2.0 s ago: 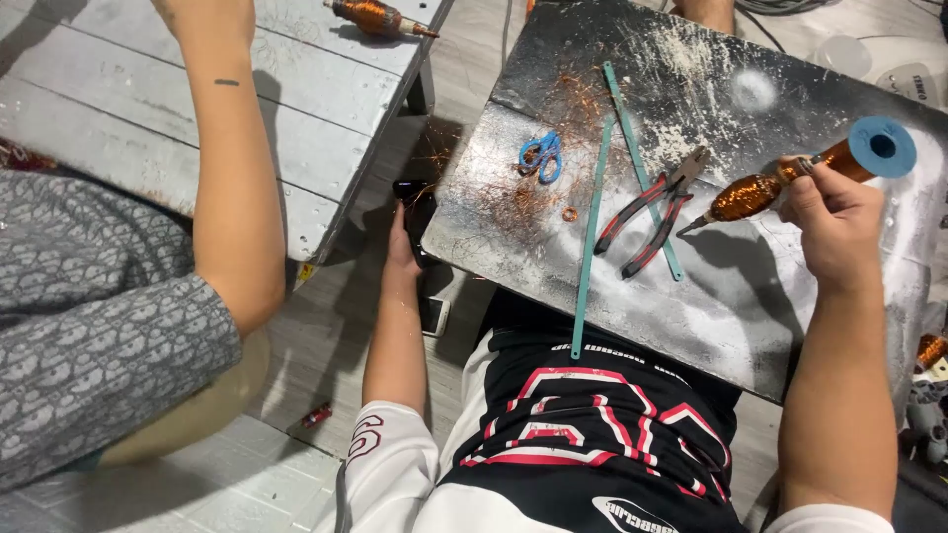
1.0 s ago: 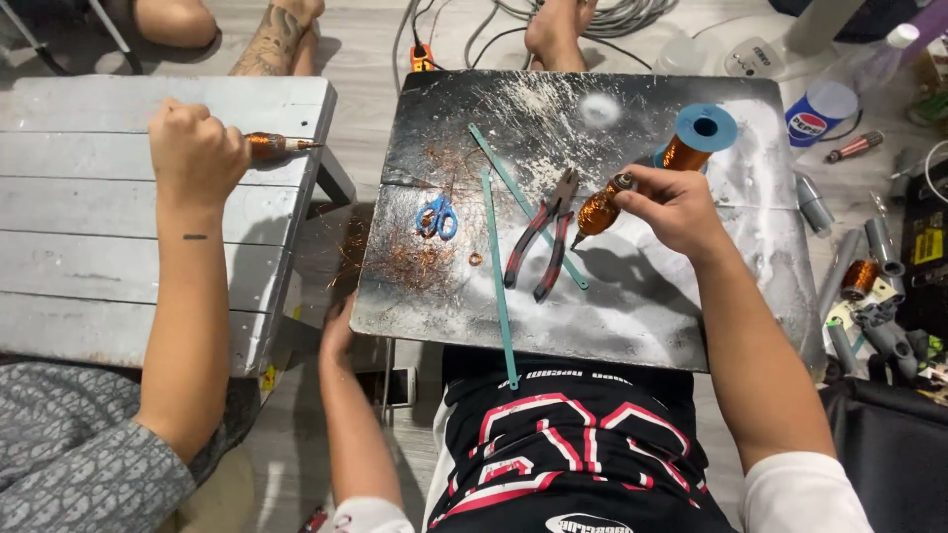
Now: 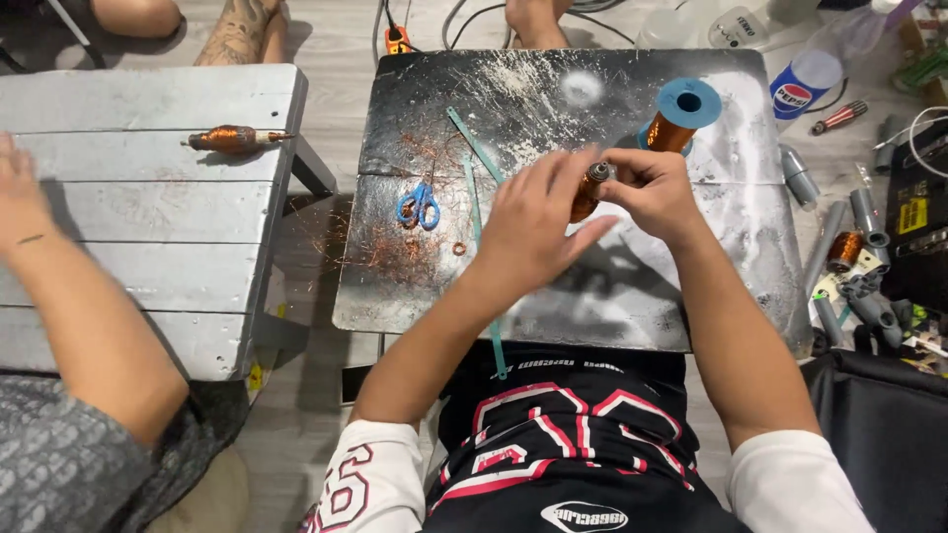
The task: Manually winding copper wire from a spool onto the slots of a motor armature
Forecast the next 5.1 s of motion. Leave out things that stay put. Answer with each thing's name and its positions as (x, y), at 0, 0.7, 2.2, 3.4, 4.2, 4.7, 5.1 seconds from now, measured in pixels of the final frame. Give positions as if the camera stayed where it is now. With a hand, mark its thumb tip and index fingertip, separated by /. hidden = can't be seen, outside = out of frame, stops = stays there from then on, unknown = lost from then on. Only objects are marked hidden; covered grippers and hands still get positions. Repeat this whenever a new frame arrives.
copper-wound motor armature: (587, 197) (578, 193) (584, 187) (583, 192) (575, 194) (572, 197) (568, 197)
left hand: (617, 225)/(596, 147) (560, 152)/(576, 144) (550, 329)/(559, 290) (543, 344)/(582, 312) (591, 191)/(583, 158) (576, 180)/(572, 161) (570, 178)/(569, 158)
right hand: (592, 192)/(598, 170) (590, 183)/(591, 162) (603, 166)/(601, 145) (599, 171)/(598, 151) (586, 181)/(590, 162) (591, 182)/(585, 168) (585, 176)/(576, 170)

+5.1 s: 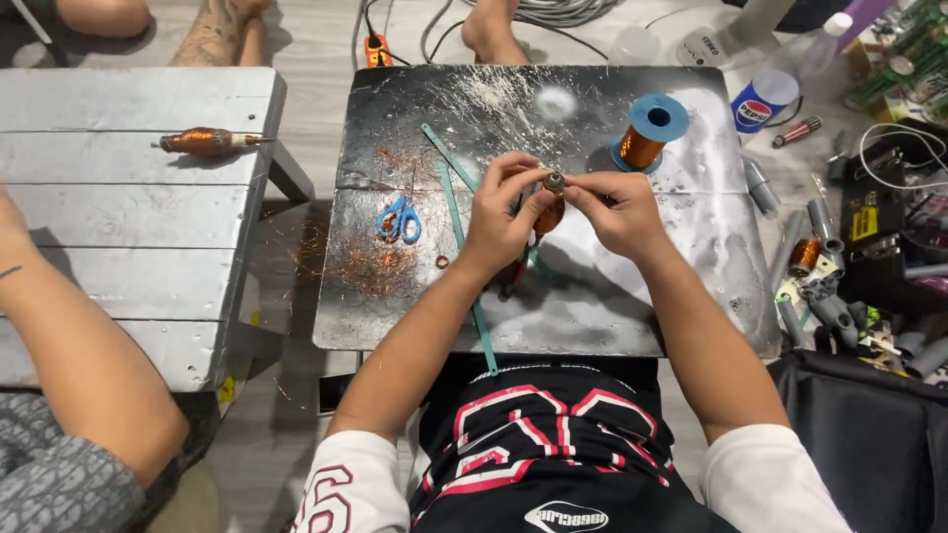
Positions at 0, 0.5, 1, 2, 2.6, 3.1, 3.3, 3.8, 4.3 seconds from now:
left hand: (552, 191)/(551, 171) (555, 200)/(552, 172) (537, 191)/(547, 166) (537, 196)/(548, 175) (546, 201)/(565, 170) (472, 243)/(476, 204) (245, 310)/(261, 300) (308, 257)/(305, 245) (126, 174)/(120, 157)
right hand: (566, 188)/(557, 182) (560, 187)/(559, 181) (555, 192)/(553, 194) (558, 182)/(555, 189) (564, 194)/(545, 177) (565, 198)/(543, 198) (569, 194)/(544, 192) stops

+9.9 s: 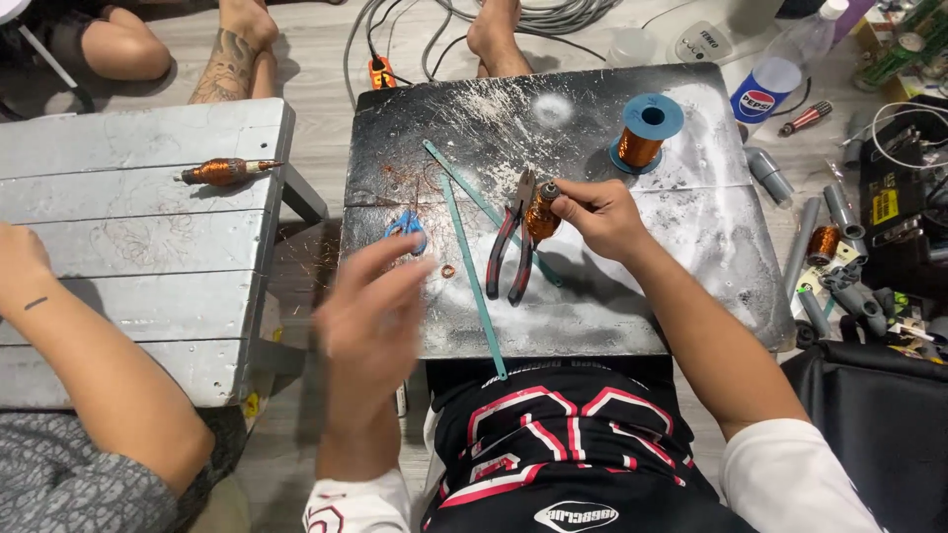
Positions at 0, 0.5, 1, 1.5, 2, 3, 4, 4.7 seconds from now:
left hand: (386, 301)/(381, 274) (547, 184)/(546, 150) (552, 187)/(554, 166) (552, 197)/(556, 172) (539, 194)/(559, 174) (535, 187)/(546, 160) (538, 186)/(550, 165) (550, 193)/(551, 167)
right hand: (554, 198)/(544, 182) (559, 190)/(552, 171) (562, 188)/(549, 174) (560, 189)/(553, 180) stops

